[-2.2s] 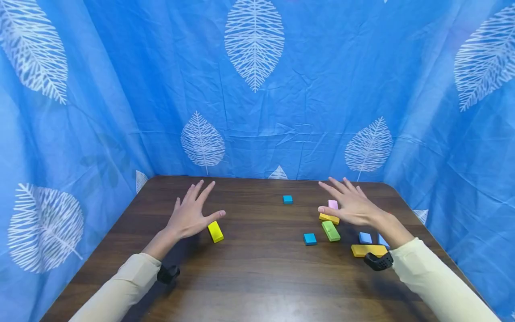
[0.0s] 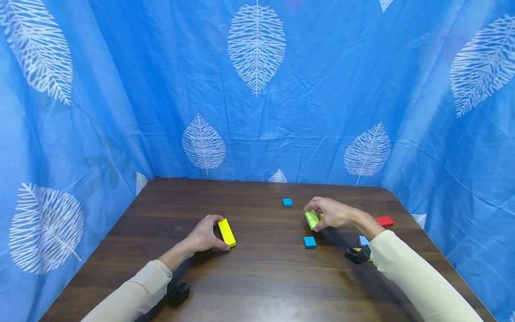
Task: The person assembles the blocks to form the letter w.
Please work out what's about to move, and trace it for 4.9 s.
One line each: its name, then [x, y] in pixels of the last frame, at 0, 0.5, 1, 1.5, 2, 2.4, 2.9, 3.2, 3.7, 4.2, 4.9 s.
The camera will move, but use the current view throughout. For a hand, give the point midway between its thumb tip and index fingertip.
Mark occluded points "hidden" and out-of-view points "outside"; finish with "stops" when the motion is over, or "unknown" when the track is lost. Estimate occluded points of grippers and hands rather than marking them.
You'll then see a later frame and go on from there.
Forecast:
long bright yellow block: [227, 233] [237, 235] [240, 237] [242, 236] stops
light green block: [312, 219] [286, 211] [258, 210] [242, 214] [241, 215] [237, 215] stops
left hand: [226, 236] [237, 239] [242, 239] [243, 238] [241, 239] [242, 238] [241, 237] [242, 237] [242, 237] [240, 225] [241, 226]
right hand: [310, 221] [285, 211] [257, 211] [240, 216] [244, 214] [240, 215] [239, 213] unknown

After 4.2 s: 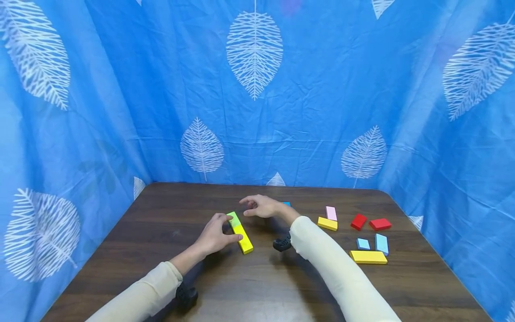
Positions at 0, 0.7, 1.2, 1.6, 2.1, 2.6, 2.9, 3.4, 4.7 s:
teal square block: [308, 245] [308, 245] [308, 245] [308, 245] [308, 244] [291, 244] [277, 247] [263, 252] [258, 253]
right hand: [244, 209] [280, 204] [295, 223] [306, 238] [307, 248] [290, 248] [278, 252] [263, 258] [259, 257]

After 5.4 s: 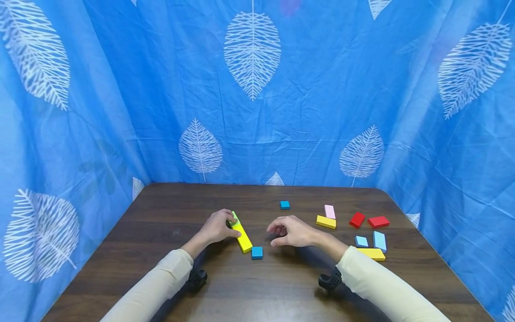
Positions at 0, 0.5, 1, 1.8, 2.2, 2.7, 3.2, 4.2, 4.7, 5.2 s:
short golden yellow block: [326, 222] hidden hidden [323, 222] [314, 221] [291, 225] [276, 232] [270, 240] stops
right hand: [271, 240] [293, 227] [314, 221] [321, 224] [312, 223] [290, 228] [274, 235] [271, 235] [270, 239] [268, 238]

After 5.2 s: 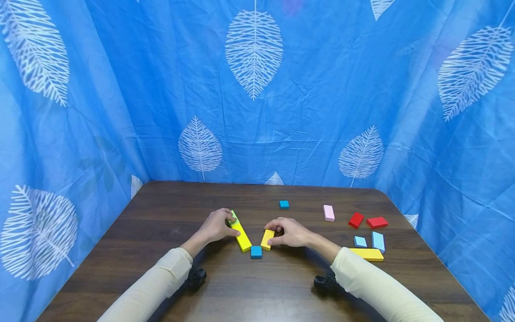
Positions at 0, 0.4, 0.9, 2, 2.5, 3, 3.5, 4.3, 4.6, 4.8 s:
pink block: [328, 213] [328, 213] [328, 213] [328, 213] [328, 213] [329, 212] [329, 213] [306, 213] [298, 214] [290, 217]
right hand: [268, 238] [268, 237] [270, 234] [307, 210] [323, 206] [330, 213] [330, 216] [308, 214] [299, 216] [291, 219]

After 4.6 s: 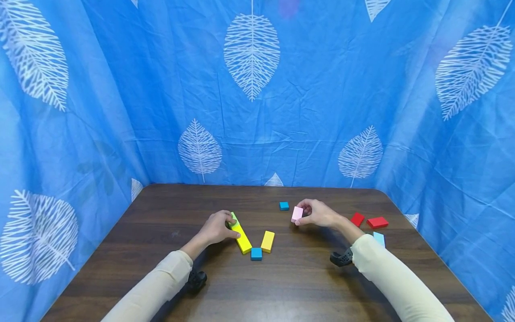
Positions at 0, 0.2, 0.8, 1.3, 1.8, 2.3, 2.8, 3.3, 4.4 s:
pink block: [297, 215] [290, 217] [275, 221] [272, 225] stops
left hand: [239, 231] [239, 231] [238, 231] [238, 231] [239, 231] [238, 230] [239, 231] [260, 226] [275, 237]
right hand: [298, 217] [291, 219] [276, 224] [275, 224] [275, 224] [274, 224] [278, 216] [294, 203] [287, 209]

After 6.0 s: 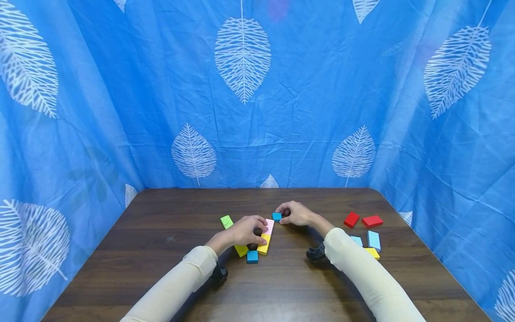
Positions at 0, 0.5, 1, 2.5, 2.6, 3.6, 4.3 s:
red block: [351, 219] [351, 219] [351, 219] [351, 219] [351, 219] [352, 219] [340, 215]
right hand: [279, 219] [279, 219] [279, 219] [319, 209] [323, 209] [355, 222] [341, 218]

